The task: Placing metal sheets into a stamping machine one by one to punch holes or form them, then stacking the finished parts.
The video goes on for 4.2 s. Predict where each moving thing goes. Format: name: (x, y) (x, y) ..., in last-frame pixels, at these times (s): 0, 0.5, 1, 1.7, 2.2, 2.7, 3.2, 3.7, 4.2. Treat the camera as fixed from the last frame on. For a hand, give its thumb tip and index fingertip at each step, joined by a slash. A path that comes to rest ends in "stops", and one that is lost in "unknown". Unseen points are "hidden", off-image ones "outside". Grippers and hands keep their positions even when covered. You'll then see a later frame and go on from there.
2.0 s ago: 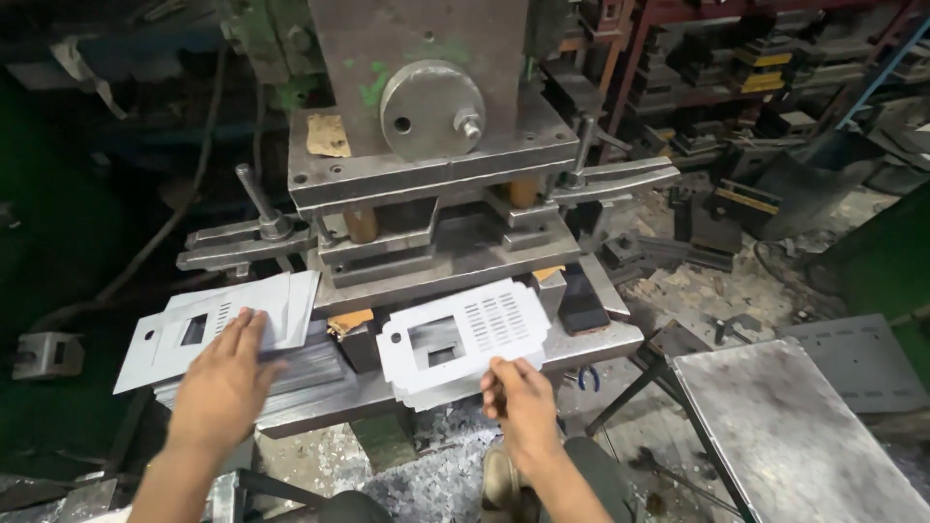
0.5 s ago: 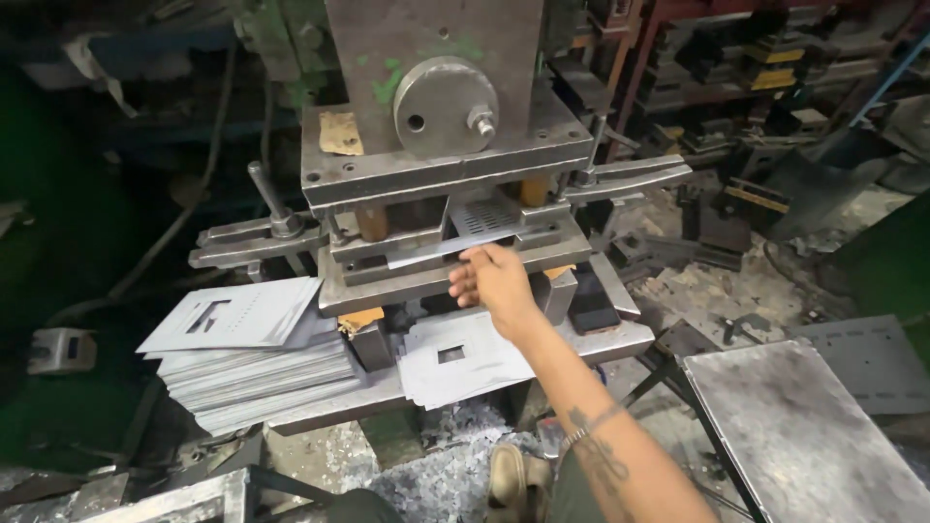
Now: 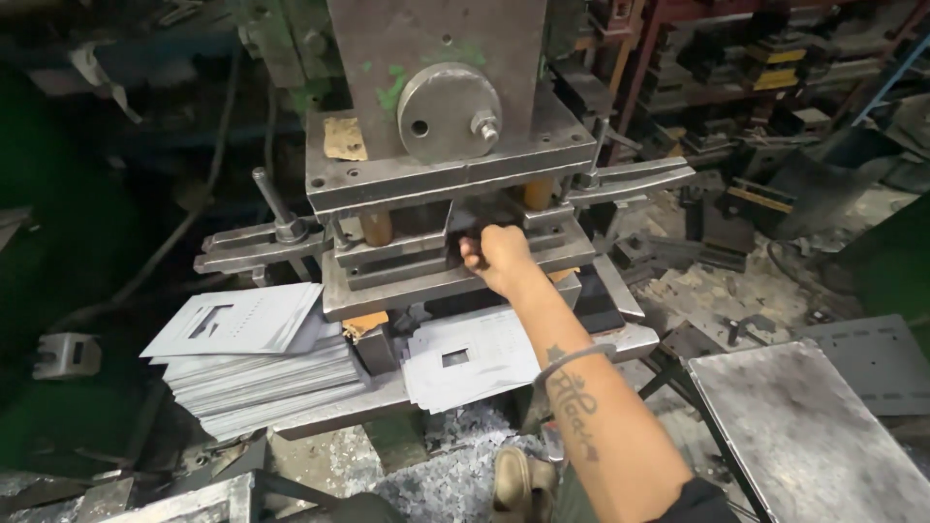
slotted grey metal sheet: (477, 218) (476, 219) (475, 218) (473, 222) (473, 323) (476, 360) stops
slotted grey metal sheet: (235, 320) (235, 320) (235, 320) (210, 322) (221, 336) (226, 340) (369, 381) (476, 237) (468, 217)
right hand: (479, 236)/(465, 234) (468, 242)/(456, 240) (466, 242)/(456, 244) (466, 236)/(454, 234) (511, 347)/(507, 359) (464, 415)/(456, 432) (405, 376)/(405, 356) (501, 266)/(492, 267) (470, 233)/(458, 240)

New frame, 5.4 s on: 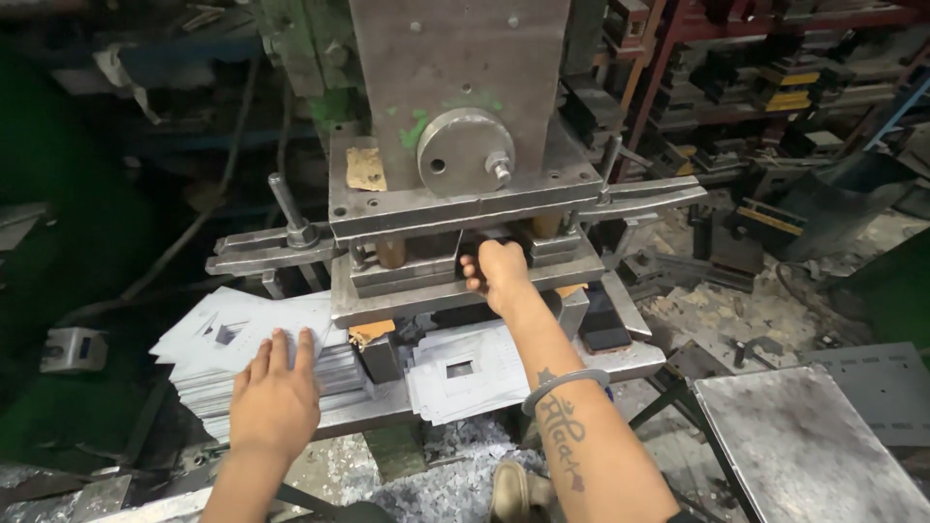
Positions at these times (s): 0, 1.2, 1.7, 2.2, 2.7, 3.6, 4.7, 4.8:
slotted grey metal sheet: (488, 237) (478, 369) stops
slotted grey metal sheet: (250, 330) (241, 362) (410, 389) (475, 286) (481, 230) stops
left hand: (311, 383)/(303, 330) (314, 387)/(326, 353) (446, 412)/(446, 379) (341, 344)/(300, 312) (340, 395)/(301, 327) (344, 401)/(302, 330) (304, 380)/(309, 340) (298, 382)/(310, 345)
right hand: (481, 251)/(470, 248) (437, 430)/(432, 442) (384, 444)/(427, 382) (496, 268)/(492, 266) (470, 251)/(464, 263) (485, 250)/(477, 250) stops

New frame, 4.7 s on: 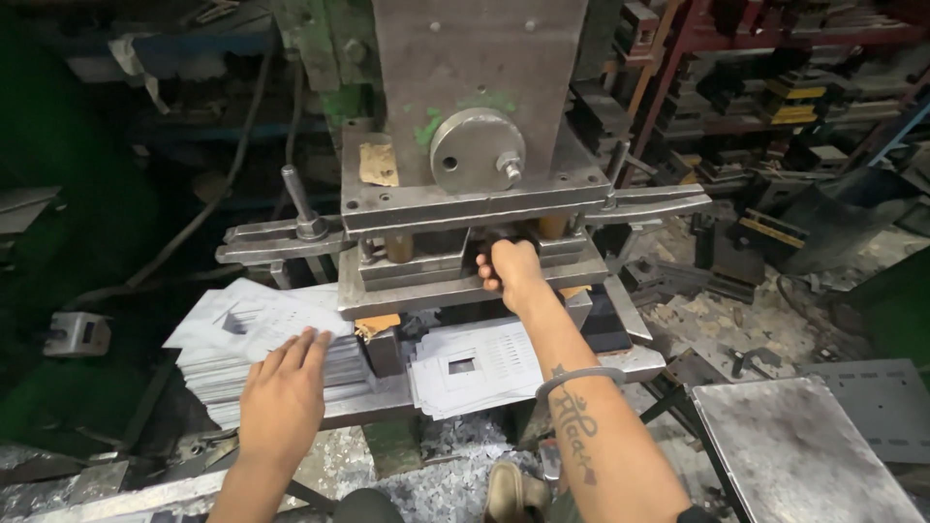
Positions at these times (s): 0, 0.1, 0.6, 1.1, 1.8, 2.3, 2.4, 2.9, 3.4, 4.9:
slotted grey metal sheet: (496, 235) (494, 234) (489, 346) (499, 385) (499, 385) (499, 385) (499, 385) (499, 385) (499, 385) hidden
slotted grey metal sheet: (263, 324) (273, 325) (287, 336) (474, 380) (507, 281) (504, 248) (505, 240) (497, 230) (499, 233) (495, 351)
left hand: (310, 374)/(317, 334) (305, 376)/(318, 339) (282, 379)/(294, 348) (479, 435)/(473, 403) (335, 390)/(300, 329) (341, 398)/(302, 326) (342, 396)/(302, 325) (343, 393)/(303, 325) (346, 393)/(302, 323) (313, 383)/(299, 341)
right hand: (494, 252)/(485, 253) (495, 248)/(487, 249) (524, 364)/(520, 374) (455, 413)/(468, 373) (516, 296)/(509, 299) (498, 272)/(487, 273) (491, 259)/(481, 263) (492, 253)/(483, 260) (490, 254)/(485, 252) (531, 379)/(525, 392)

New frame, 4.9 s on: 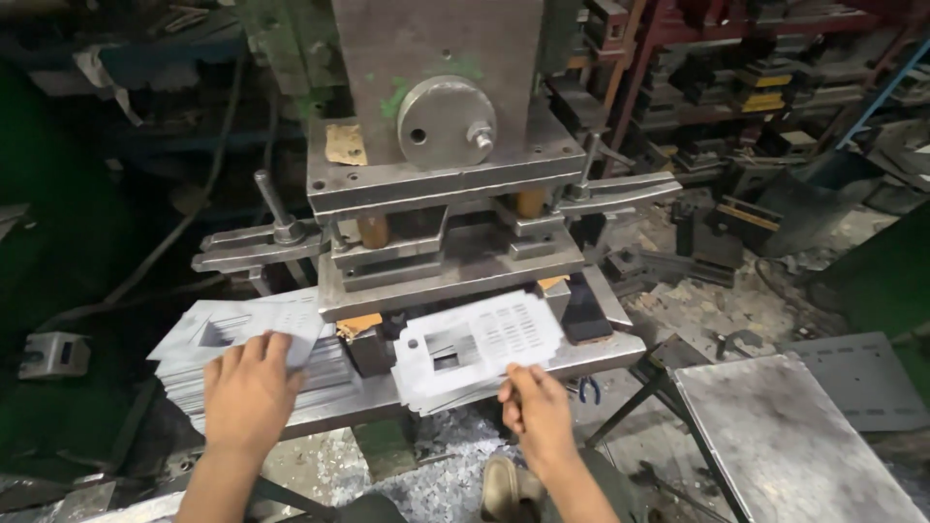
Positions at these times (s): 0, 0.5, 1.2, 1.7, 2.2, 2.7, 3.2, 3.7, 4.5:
slotted grey metal sheet: (477, 340) (470, 364) stops
slotted grey metal sheet: (241, 328) (261, 339) (353, 411) (447, 313) (480, 240) (483, 227) (480, 231) (481, 228) (459, 277)
left hand: (296, 379)/(282, 338) (314, 388)/(302, 345) (400, 446)/(399, 387) (357, 395)/(310, 305) (318, 396)/(277, 325) (316, 396)/(276, 325) (314, 395)/(277, 323) (310, 390)/(277, 322) (265, 390)/(267, 320)
right hand: (513, 367)/(508, 379) (449, 421)/(441, 434) (413, 412)/(406, 417) (539, 321)/(521, 323) (490, 277)/(474, 283) (484, 248)/(474, 246) (472, 251)/(468, 253) (475, 249)/(468, 249) (489, 296)/(487, 308)

